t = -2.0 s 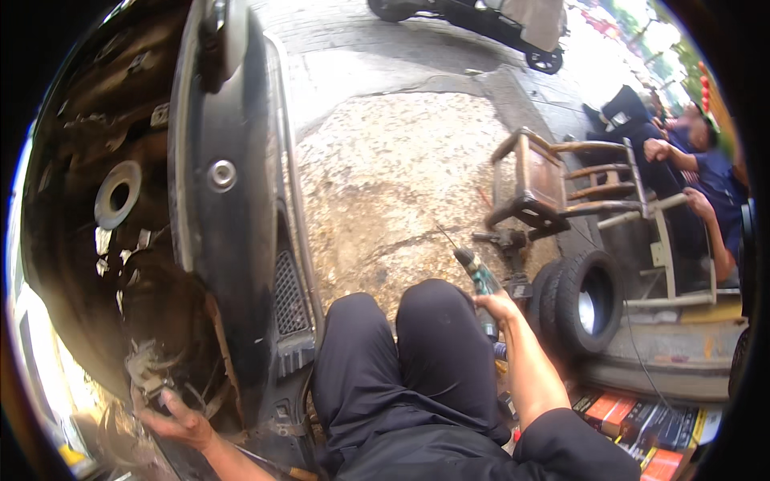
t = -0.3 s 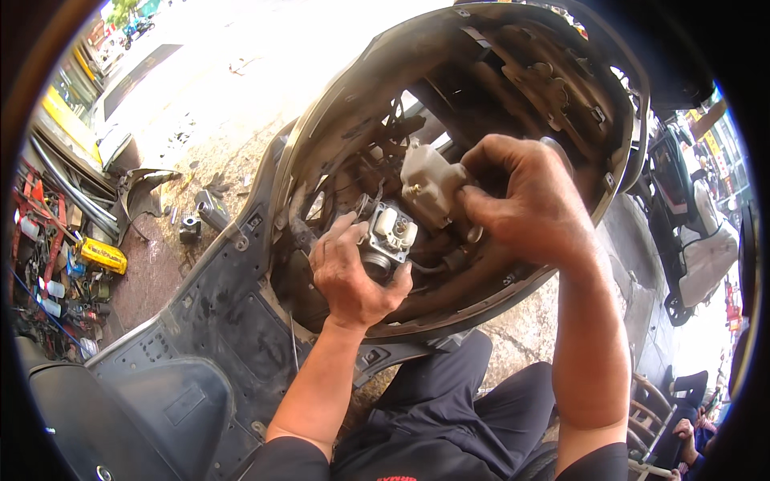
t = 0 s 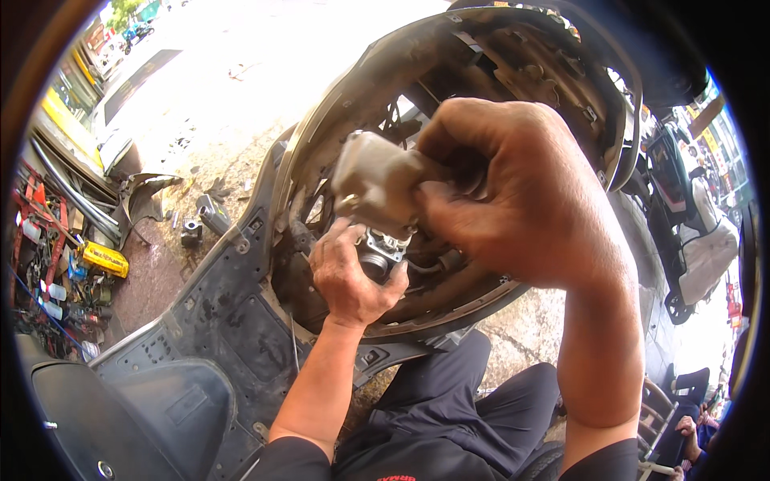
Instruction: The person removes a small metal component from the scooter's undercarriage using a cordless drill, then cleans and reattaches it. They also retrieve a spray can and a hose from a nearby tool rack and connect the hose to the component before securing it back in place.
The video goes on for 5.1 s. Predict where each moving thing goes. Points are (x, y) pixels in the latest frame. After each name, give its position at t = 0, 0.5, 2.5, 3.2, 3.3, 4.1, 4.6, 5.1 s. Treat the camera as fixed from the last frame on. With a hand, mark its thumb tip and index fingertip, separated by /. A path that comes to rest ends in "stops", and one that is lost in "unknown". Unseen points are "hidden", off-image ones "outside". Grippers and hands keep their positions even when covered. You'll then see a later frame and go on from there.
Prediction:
metal carburetor body: (381, 250) (390, 229) (380, 241) stops
metal carburetor bowl cover: (379, 184) (201, 352) (287, 374) stops
left hand: (403, 260)/(366, 225) (408, 253)/(369, 221) (391, 257)/(361, 226) (391, 254)/(360, 227) (391, 256)/(360, 227) (382, 257)/(357, 226) (375, 255)/(356, 227) (374, 254)/(357, 229)
right hand: (443, 183)/(442, 169) (208, 355)/(202, 343) (413, 258)/(401, 235) (414, 249)/(401, 229) (418, 248)/(406, 226) (410, 263)/(405, 237) (398, 269)/(394, 243) (393, 266)/(389, 246)

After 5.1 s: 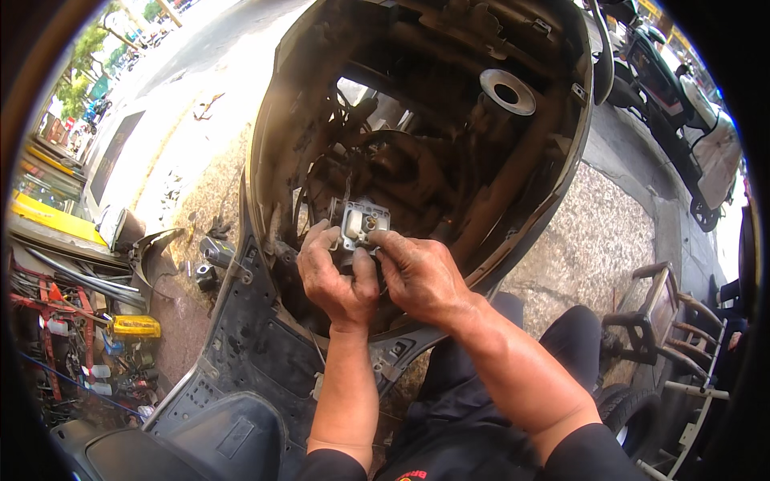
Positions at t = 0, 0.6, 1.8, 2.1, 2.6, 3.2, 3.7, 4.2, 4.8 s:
left hand: (360, 250)/(336, 231) (359, 248)/(334, 229) (362, 249)/(337, 231) (365, 249)/(339, 230) (370, 246)/(340, 230) (379, 244)/(344, 227) (364, 250)/(341, 231) stops
right hand: (382, 257)/(372, 239) (382, 261)/(371, 238) (384, 245)/(380, 232) (382, 259)/(374, 238) (373, 262)/(359, 231) (383, 246)/(359, 228) (406, 223)/(394, 195) (408, 220)/(388, 200) (405, 219)/(389, 199)

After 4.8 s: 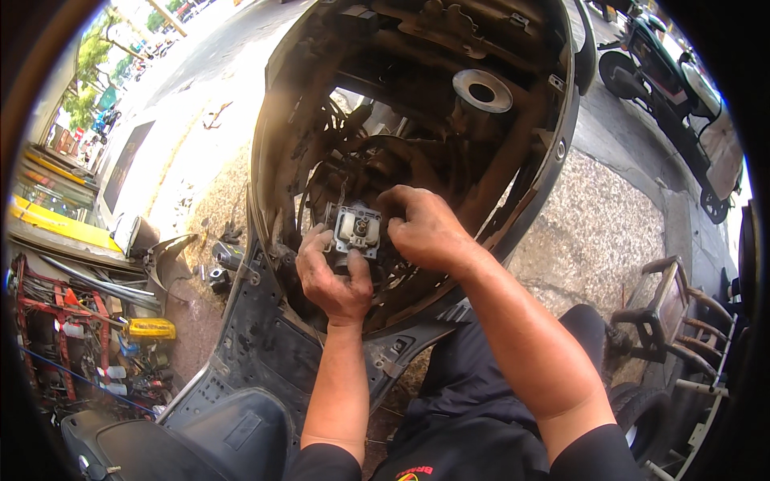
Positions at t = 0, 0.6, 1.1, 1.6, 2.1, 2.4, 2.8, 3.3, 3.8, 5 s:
right hand: (396, 220)/(382, 202) (400, 223)/(383, 203) (395, 230)/(379, 211) (401, 227)/(382, 205) (393, 228)/(379, 208) (395, 228)/(381, 211) (387, 229)/(380, 211) (389, 254)/(379, 233) (397, 235)/(392, 219) (377, 256)/(363, 239)

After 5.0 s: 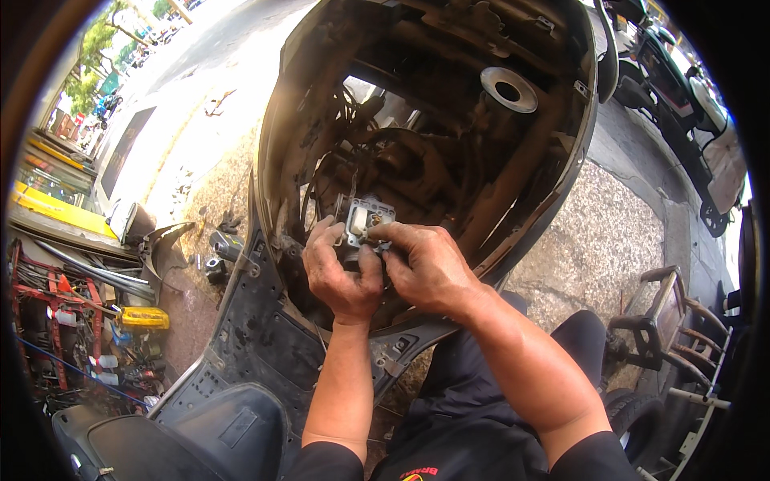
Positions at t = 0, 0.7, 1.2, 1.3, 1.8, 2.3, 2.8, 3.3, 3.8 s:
metal carburetor body: (365, 228) (369, 236) (367, 240) (366, 241) (315, 232) hidden hidden hidden hidden
white plastic carburetor float: (367, 220) (374, 228) (369, 237) (368, 237) (315, 225) hidden hidden hidden hidden
left hand: (364, 245)/(341, 226) (366, 254)/(343, 233) (362, 265)/(332, 240) (362, 265)/(332, 238) (302, 253)/(287, 223) (264, 220)/(253, 203) (318, 209)/(307, 184) (332, 208)/(322, 178) (337, 228)/(321, 194)
right hand: (389, 252)/(374, 233) (396, 303)/(388, 288) (399, 346)/(389, 329) (399, 349)/(389, 331) (520, 339)/(516, 320) (540, 406)/(535, 408) (477, 447)/(474, 448) (472, 437)/(470, 436) (478, 432)/(478, 432)

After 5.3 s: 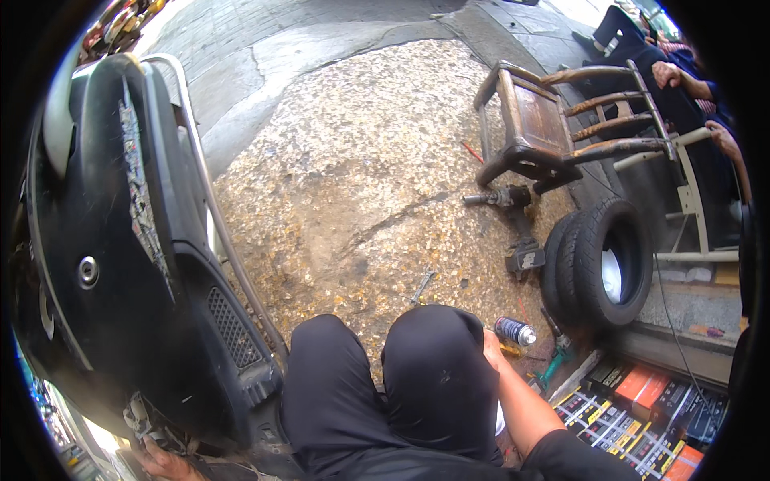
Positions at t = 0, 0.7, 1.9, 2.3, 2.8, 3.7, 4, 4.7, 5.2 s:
left hand: (137, 436)/(128, 430) (162, 422)/(146, 422) (163, 413)/(143, 418) (162, 414)/(142, 418) (164, 418)/(145, 420) stops
right hand: (460, 338)/(468, 332) (208, 427)/(182, 421) (154, 403)/(139, 406) (147, 404)/(135, 401) (149, 397)/(144, 378) (154, 395)/(152, 380) (153, 398)/(149, 383) (152, 399)/(142, 386) (146, 405)/(140, 390)

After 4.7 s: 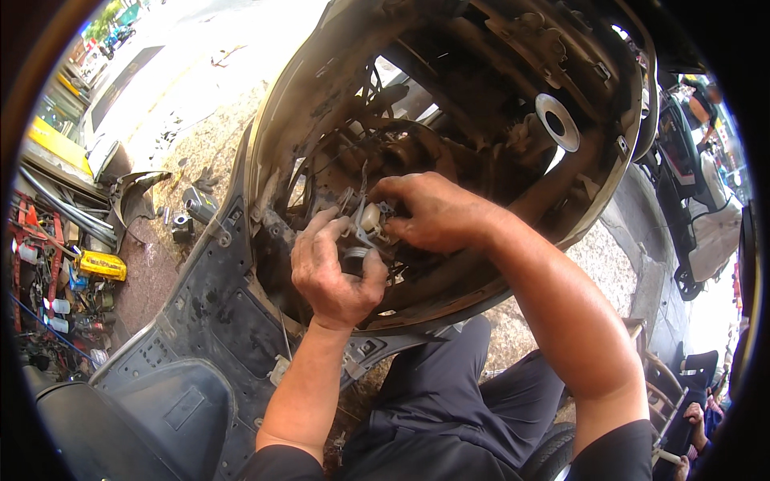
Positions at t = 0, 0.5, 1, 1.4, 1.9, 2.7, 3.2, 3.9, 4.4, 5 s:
metal carburetor body: (361, 232) (361, 232) (361, 232) (360, 232) (361, 233) (363, 233) (367, 231) (369, 229) (366, 226) (375, 225)
right hand: (389, 226)/(376, 200) (388, 224)/(375, 200) (385, 216)/(377, 197) (384, 216)/(375, 194) (389, 216)/(378, 196) (390, 222)/(376, 194) (396, 254)/(390, 238) (395, 229)/(393, 221) (393, 233)/(394, 222) (431, 365)/(429, 355)

